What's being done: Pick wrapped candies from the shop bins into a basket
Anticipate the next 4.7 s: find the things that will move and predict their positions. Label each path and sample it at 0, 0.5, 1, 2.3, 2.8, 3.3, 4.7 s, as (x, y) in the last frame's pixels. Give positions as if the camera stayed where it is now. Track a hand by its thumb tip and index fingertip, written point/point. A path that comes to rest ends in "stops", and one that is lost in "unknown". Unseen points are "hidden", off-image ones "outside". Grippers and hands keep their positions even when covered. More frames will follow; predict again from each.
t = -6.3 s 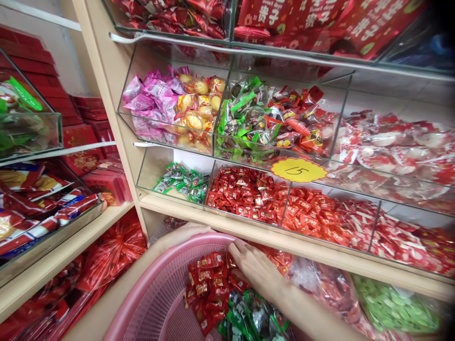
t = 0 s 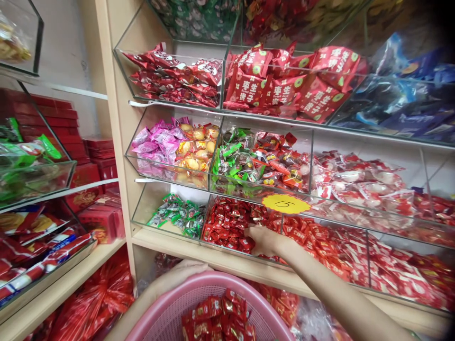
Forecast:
pink plastic basket: (210, 318) (210, 327) outside outside outside (208, 337) (210, 312)
handful of red wrapped candies: (248, 242) (248, 231) (244, 281) (230, 317) hidden hidden hidden
right hand: (257, 253)/(248, 245) (245, 242)/(246, 236) (245, 291)/(243, 289) (245, 338)/(227, 312) (237, 325)/(227, 305) (251, 273)/(249, 281) (274, 246)/(268, 245)

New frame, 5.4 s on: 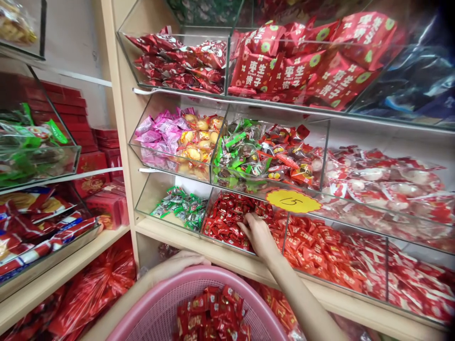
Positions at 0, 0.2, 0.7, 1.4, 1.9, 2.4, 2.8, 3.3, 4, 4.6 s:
pink plastic basket: (199, 315) (199, 319) (197, 329) outside outside outside outside (198, 323) (199, 312) (200, 322)
handful of red wrapped candies: hidden (241, 227) (237, 231) (228, 287) (217, 299) (210, 289) hidden hidden hidden hidden
left hand: (205, 259)/(211, 267) (205, 260)/(211, 268) (204, 261)/(212, 265) (205, 263)/(213, 265) (204, 264)/(211, 267) (204, 257)/(214, 267) (202, 254)/(212, 268) stops
right hand: (241, 222)/(244, 227) (239, 228)/(242, 229) (237, 235)/(237, 232) (236, 292)/(235, 290) (229, 304)/(219, 302) (214, 292)/(209, 293) (193, 301)/(188, 306) (220, 239)/(209, 236) (226, 223)/(218, 219) (215, 223)/(218, 224)

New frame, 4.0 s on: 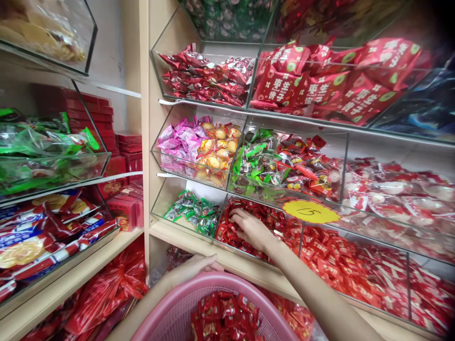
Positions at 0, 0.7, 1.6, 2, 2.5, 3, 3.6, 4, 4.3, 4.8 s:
pink plastic basket: (215, 318) (216, 328) outside outside outside outside (216, 328) (216, 329) (215, 329) outside
handful of red wrapped candies: hidden (230, 226) (247, 272) (241, 295) (227, 296) hidden hidden hidden hidden hidden
handful of red wrapped candies: hidden hidden hidden hidden hidden hidden (241, 235) (227, 229) stops
right hand: (239, 228)/(231, 224) (227, 228)/(231, 229) (245, 281)/(243, 271) (241, 304)/(239, 295) (228, 305)/(225, 292) (238, 239)/(236, 235) (238, 239)/(238, 235) (221, 234)/(222, 223) (218, 235)/(220, 231) (220, 234)/(222, 232)

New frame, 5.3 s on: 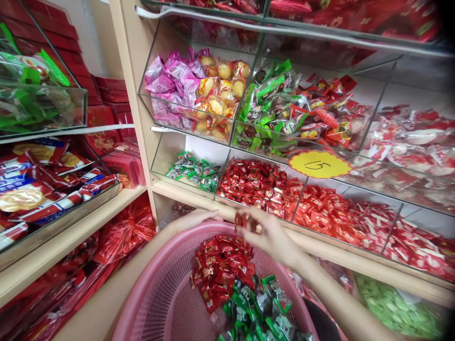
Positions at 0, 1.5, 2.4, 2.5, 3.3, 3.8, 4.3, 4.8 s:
pink plastic basket: (213, 292) (210, 291) (215, 270) (215, 268) (214, 265) (213, 257) (210, 249) (211, 249)
handful of red wrapped candies: (244, 223) (227, 277) hidden hidden hidden hidden hidden hidden
right hand: (239, 229)/(235, 221) (239, 280)/(230, 282) (244, 193)/(234, 193) (243, 194)/(234, 193) (247, 176)/(250, 167) (235, 189)/(228, 181) (231, 193)/(220, 183) (230, 192)/(220, 185)

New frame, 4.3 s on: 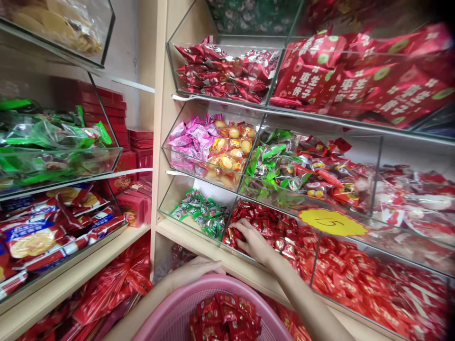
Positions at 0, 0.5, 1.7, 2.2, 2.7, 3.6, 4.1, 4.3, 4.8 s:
pink plastic basket: (213, 319) (215, 319) (217, 319) (216, 318) (219, 320) outside outside outside outside
handful of red wrapped candies: hidden hidden hidden (264, 216) (251, 221) (248, 232) (262, 284) (254, 316) (250, 321)

